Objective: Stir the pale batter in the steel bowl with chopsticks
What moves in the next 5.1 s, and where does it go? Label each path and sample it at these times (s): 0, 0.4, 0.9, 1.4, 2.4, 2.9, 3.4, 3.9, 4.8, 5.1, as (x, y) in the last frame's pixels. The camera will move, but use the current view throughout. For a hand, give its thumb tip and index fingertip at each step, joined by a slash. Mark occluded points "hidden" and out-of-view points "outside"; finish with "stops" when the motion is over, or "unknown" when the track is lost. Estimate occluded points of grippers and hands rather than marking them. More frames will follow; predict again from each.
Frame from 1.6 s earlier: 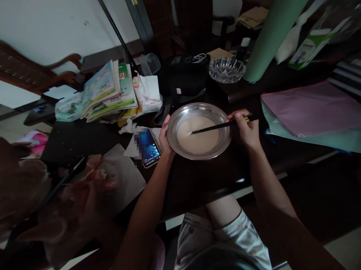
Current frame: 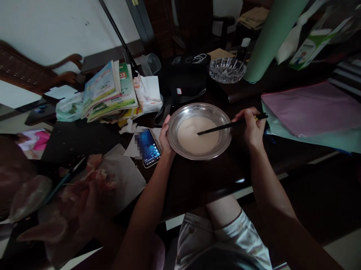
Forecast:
pair of black chopsticks: (232, 124) (233, 126) (225, 126) (228, 123) (224, 125) (232, 126) (225, 126) (232, 121) (224, 125) (232, 130)
right hand: (245, 109)/(235, 118) (246, 109)/(236, 118) (239, 112)/(233, 118) (242, 111)/(235, 116) (238, 112)/(232, 117) (243, 110)/(235, 116) (239, 112)/(233, 118) (245, 109)/(237, 116) (235, 115)/(229, 120) (245, 110)/(236, 118)

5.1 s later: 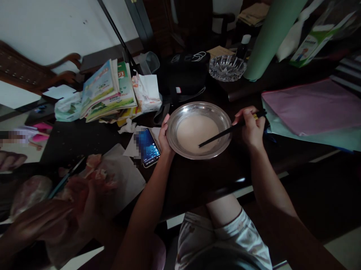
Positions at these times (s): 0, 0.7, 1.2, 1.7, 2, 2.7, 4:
pair of black chopsticks: (232, 129) (223, 126) (223, 126) (223, 125) (226, 129) (228, 123) (228, 123)
right hand: (245, 109)/(236, 117) (236, 113)/(231, 122) (235, 114)/(230, 122) (235, 114)/(229, 122) (241, 112)/(234, 123) stops

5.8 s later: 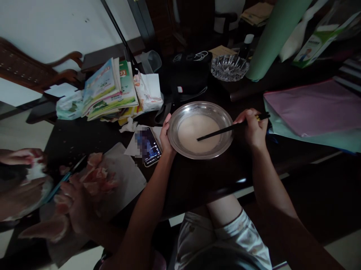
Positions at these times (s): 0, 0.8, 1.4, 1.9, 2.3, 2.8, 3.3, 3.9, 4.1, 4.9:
pair of black chopsticks: (233, 127) (236, 123) (230, 127) (227, 127) (232, 125) (229, 126) (230, 123) (240, 124) (227, 124) (228, 129)
right hand: (248, 110)/(238, 123) (251, 108)/(241, 120) (244, 110)/(237, 122) (240, 113)/(234, 122) (247, 111)/(240, 122) (250, 115)/(243, 119) (250, 113)/(242, 120) (258, 108)/(247, 122) (241, 114)/(236, 125) (243, 114)/(236, 126)

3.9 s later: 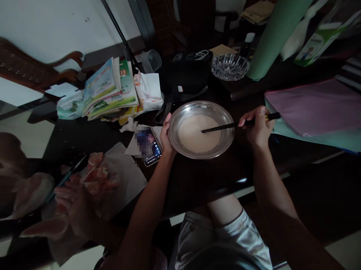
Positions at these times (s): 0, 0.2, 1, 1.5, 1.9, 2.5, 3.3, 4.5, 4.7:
pair of black chopsticks: (240, 124) (227, 124) (228, 129) (228, 126) (228, 131) (261, 125) (215, 118) (213, 119) (235, 110)
right hand: (259, 107)/(247, 121) (241, 114)/(237, 124) (244, 113)/(237, 126) (242, 115)/(236, 125) (241, 116)/(235, 128) (267, 104)/(256, 124) (213, 109)/(213, 119) (210, 113)/(210, 121) (230, 93)/(227, 111)

